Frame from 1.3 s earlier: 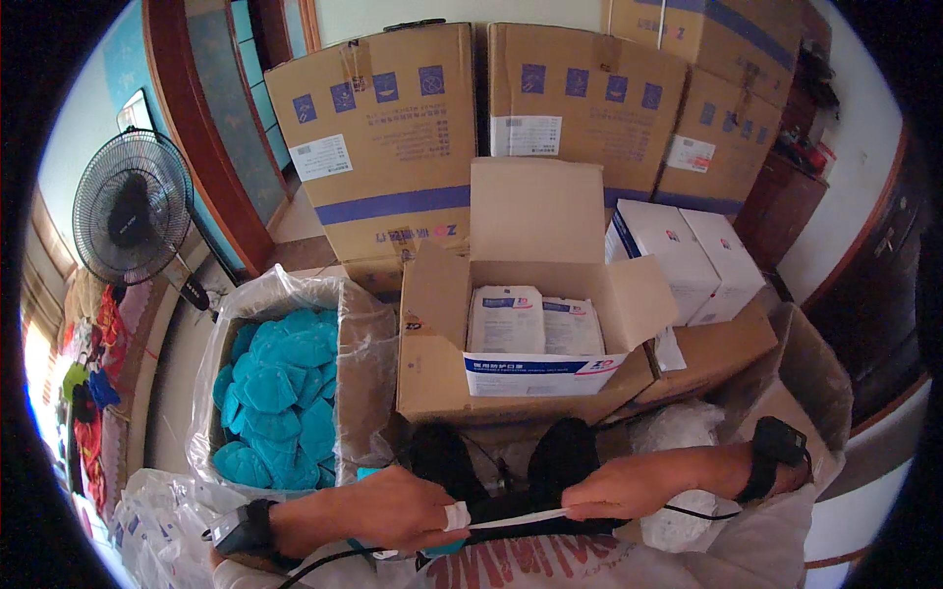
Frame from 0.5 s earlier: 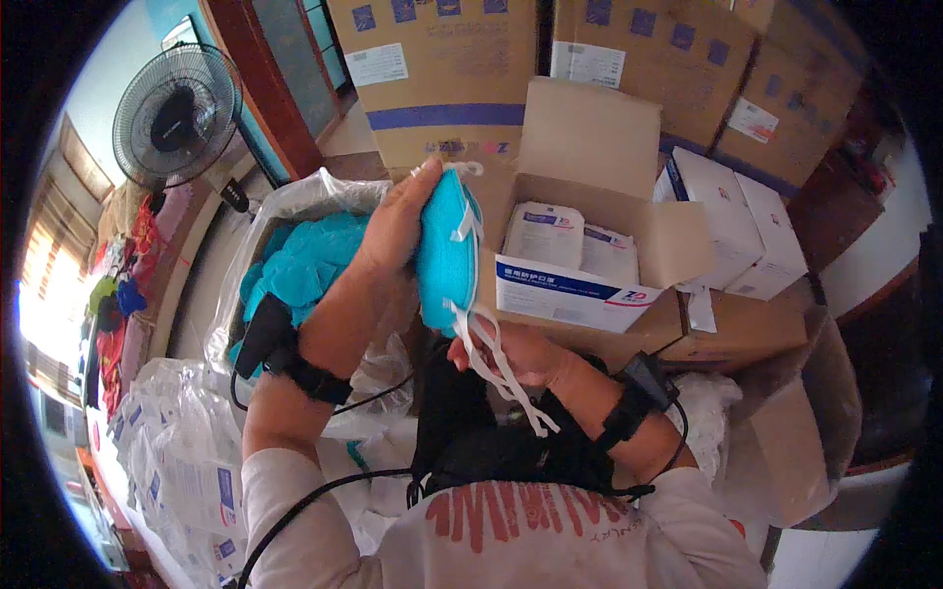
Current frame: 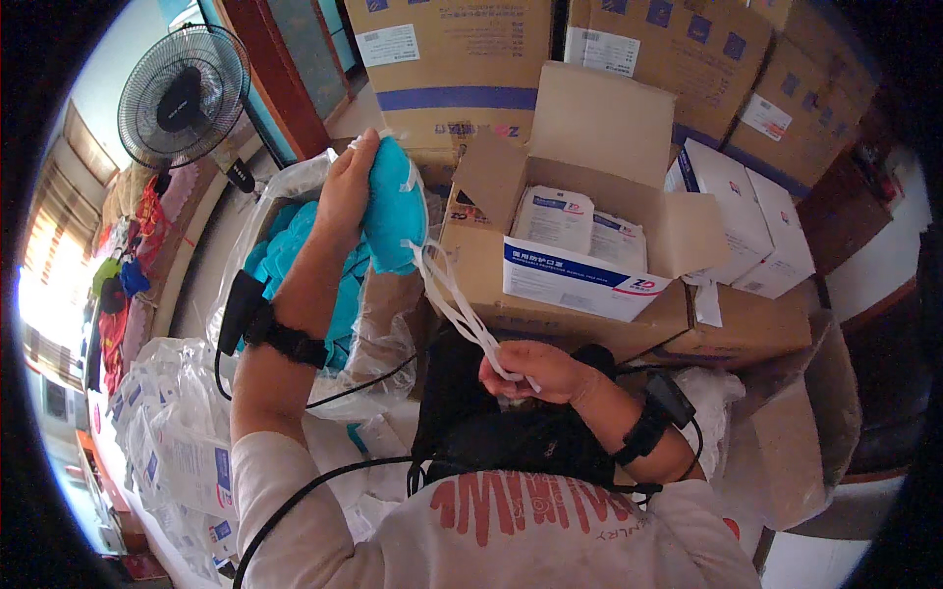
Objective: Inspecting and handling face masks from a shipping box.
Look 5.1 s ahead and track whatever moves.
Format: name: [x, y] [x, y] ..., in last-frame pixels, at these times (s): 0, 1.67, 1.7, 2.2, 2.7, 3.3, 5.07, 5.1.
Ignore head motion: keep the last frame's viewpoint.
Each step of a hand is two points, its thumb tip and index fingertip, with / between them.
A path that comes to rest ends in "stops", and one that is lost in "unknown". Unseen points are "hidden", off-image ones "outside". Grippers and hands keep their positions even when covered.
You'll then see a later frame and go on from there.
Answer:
teal face masks (first bunch): [393, 206] [467, 420] [468, 421] [409, 435] [432, 367] [492, 331] [440, 277] [444, 279]
white elastic straps (first bunch): [464, 317] [484, 414] [490, 416] [540, 425] [480, 355] [530, 362] [496, 337] [498, 335]
left hand: [366, 131]/[389, 147] [485, 347]/[496, 378] [484, 344]/[494, 380] [488, 437]/[492, 447] [442, 310]/[439, 321] [516, 282]/[510, 284] [446, 212]/[444, 232] [453, 213]/[449, 231]
right hand: [501, 348]/[484, 378] [519, 380]/[521, 383] [521, 380]/[522, 384] [594, 446]/[599, 448] [683, 396]/[677, 410] [629, 363]/[628, 358] [565, 323]/[561, 308] [569, 307]/[569, 286]

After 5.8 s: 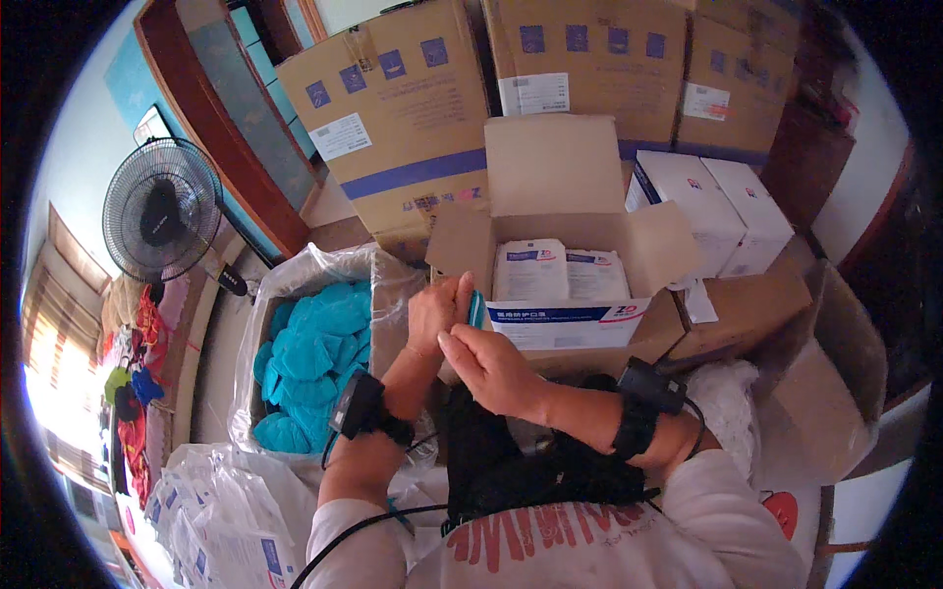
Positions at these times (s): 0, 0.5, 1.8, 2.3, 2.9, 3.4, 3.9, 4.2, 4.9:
teal face masks (first bunch): [476, 308] [395, 273] [366, 272] [422, 298] [347, 348] [317, 324] hidden hidden hidden
white elastic straps (first bunch): [520, 395] [541, 397] [436, 451] [478, 378] [482, 479] [675, 416] [765, 378] [768, 412] hidden
left hand: [470, 277]/[458, 297] [369, 217]/[379, 239] [324, 236]/[334, 254] [361, 258]/[390, 268] [300, 342]/[314, 344] [274, 330]/[295, 337] [330, 284]/[332, 276] [442, 269]/[451, 259] [536, 265]/[529, 270]
right hand: [441, 350]/[454, 357] [551, 322]/[547, 345] [441, 393]/[443, 390] [444, 355]/[453, 337] [478, 473]/[482, 476] [675, 393]/[670, 401] [787, 343]/[783, 346] [767, 412]/[776, 407] [595, 277]/[609, 278]

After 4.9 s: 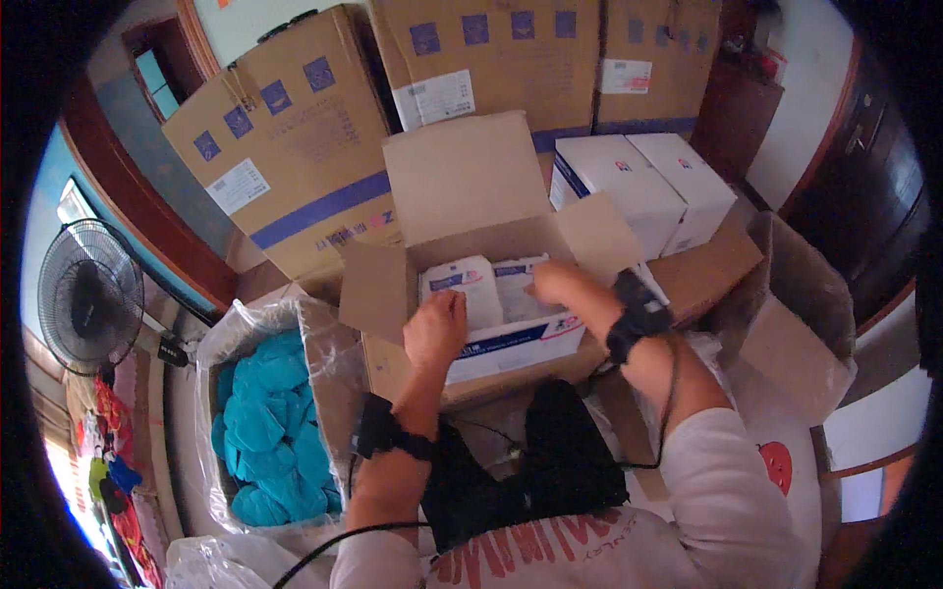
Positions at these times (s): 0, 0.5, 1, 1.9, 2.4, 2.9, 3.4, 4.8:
white printed mask packets: [523, 289] [525, 288] [512, 265] [458, 342] [462, 433] [438, 449] [405, 424] [402, 430]
teal face masks (second bunch): hidden hidden hidden hidden hidden hidden [446, 415] [509, 458]
torn white packet strip: hidden hidden hidden hidden hidden hidden [484, 454] [462, 341]
left hand: [458, 295]/[451, 300] [463, 298]/[456, 302] [459, 296]/[452, 303] [370, 358]/[337, 327] [488, 403]/[482, 394] [429, 378]/[440, 391] [366, 368]/[375, 368] [338, 387]/[350, 390]
right hand: [525, 289]/[540, 285] [512, 299]/[543, 287] [504, 267]/[523, 264] [531, 352]/[536, 348] [514, 396]/[528, 389] [498, 465]/[503, 455] [514, 478]/[525, 459] [438, 430]/[451, 423]

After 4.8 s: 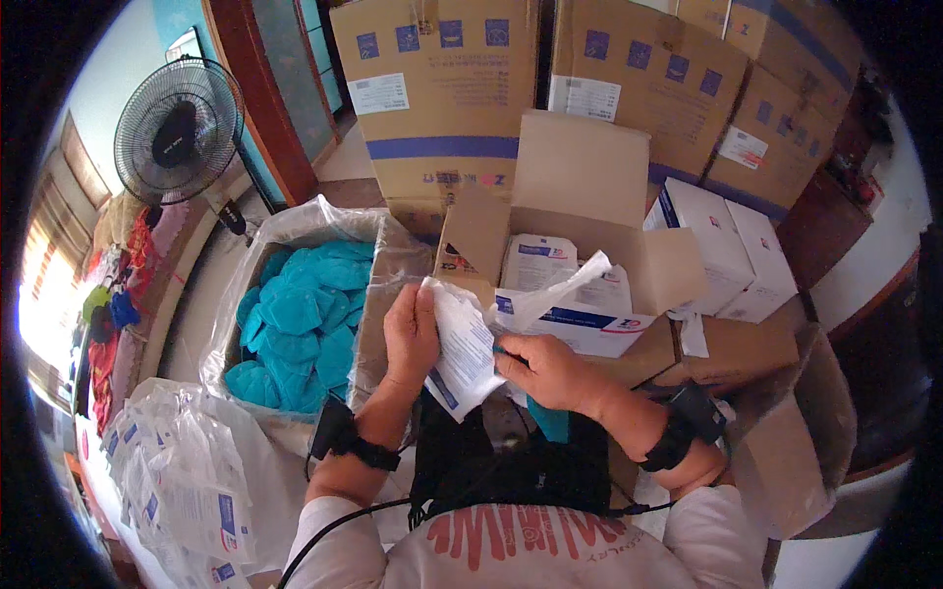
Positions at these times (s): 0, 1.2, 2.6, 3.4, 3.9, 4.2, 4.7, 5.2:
teal face masks (second bunch): [547, 412] [553, 324] [538, 337] [535, 351] [500, 329] [460, 309] [396, 286] [367, 279]
white elastic straps (second bunch): hidden hidden [553, 385] [556, 394] [526, 369] [522, 340] [498, 325] [475, 327]
left hand: [422, 288]/[427, 298] [136, 279]/[133, 265] [519, 322]/[529, 293] [525, 327]/[534, 309] [487, 284]/[491, 284] [438, 250]/[444, 262] [358, 214]/[361, 243] [342, 214]/[344, 231]
right hand: [498, 361]/[508, 363] [602, 301]/[599, 306] [571, 315]/[571, 286] [553, 313]/[554, 281] [540, 365]/[531, 358] [575, 353]/[563, 363] [585, 327]/[562, 325] [561, 366]/[557, 381]

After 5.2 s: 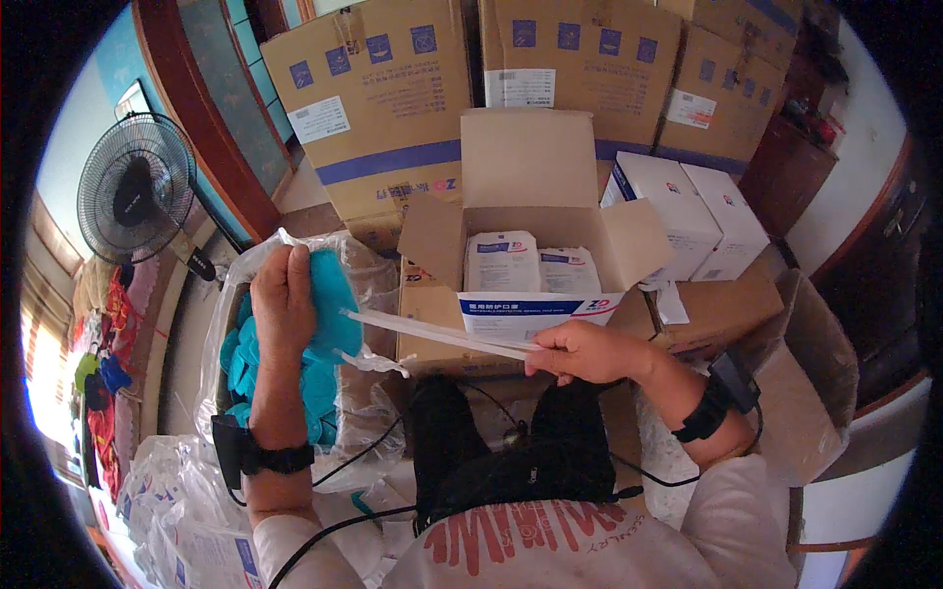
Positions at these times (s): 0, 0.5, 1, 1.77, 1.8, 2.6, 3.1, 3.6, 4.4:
teal face masks (second bunch): [330, 306] [488, 401] [451, 466] [379, 375] [388, 369] [402, 268] [402, 272] [365, 281] [456, 460]
white elastic straps (second bunch): [442, 336] [506, 342] [493, 454] [417, 405] [438, 406] [452, 364] [443, 364] [437, 357] [489, 416]
left hand: [297, 247]/[302, 263] [516, 395]/[523, 348] [473, 471]/[468, 457] [363, 322]/[369, 317] [373, 304]/[380, 300] [366, 200]/[389, 217] [369, 202]/[392, 217] [342, 221]/[333, 222] [488, 419]/[492, 432]
right hand: [536, 360]/[535, 375] [506, 361]/[502, 357] [539, 450]/[543, 446] [637, 348]/[635, 366] [621, 344]/[617, 363] [468, 394]/[448, 403] [451, 384]/[441, 353] [468, 386]/[461, 401] [508, 415]/[512, 411]

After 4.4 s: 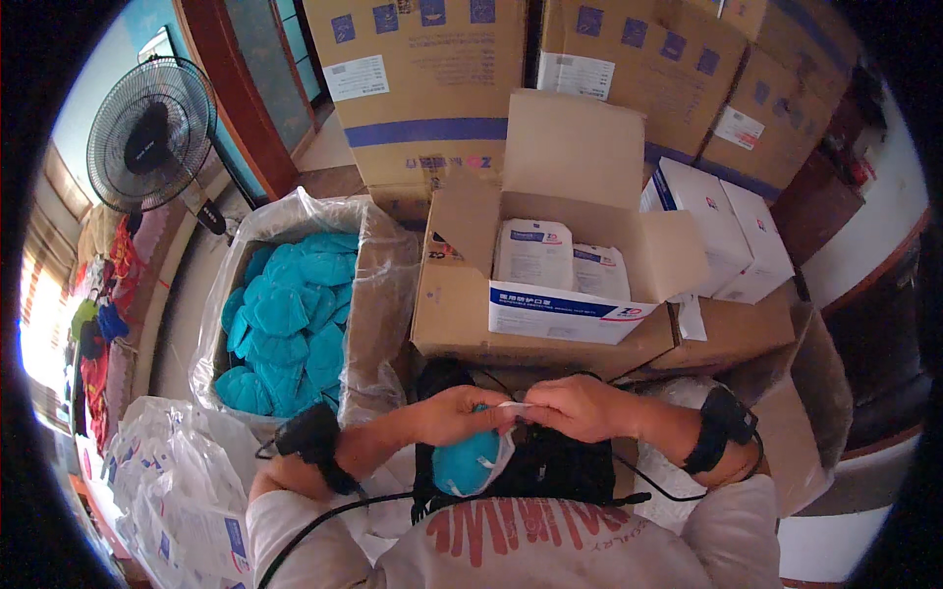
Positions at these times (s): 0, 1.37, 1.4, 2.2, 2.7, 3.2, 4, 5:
teal face masks (second bunch): [470, 458] [450, 386] [451, 381] [467, 281] [528, 249] [490, 230] [483, 207] [282, 325]
white elastic straps (second bunch): [510, 415] [538, 400] [532, 394] [453, 362] [516, 335] [612, 233] [468, 298] [699, 414]
left hand: [509, 419]/[510, 431] [519, 315]/[521, 324] [519, 311]/[520, 320] [481, 240]/[459, 258] [562, 192]/[539, 207] [521, 138]/[520, 181] [480, 155]/[474, 182] [241, 305]/[236, 305]
right hand: [531, 417]/[533, 413] [592, 376]/[590, 353] [575, 372]/[572, 340] [457, 313]/[468, 327] [524, 311]/[540, 327] [640, 233]/[615, 244] [468, 285]/[471, 294] [715, 397]/[702, 408]

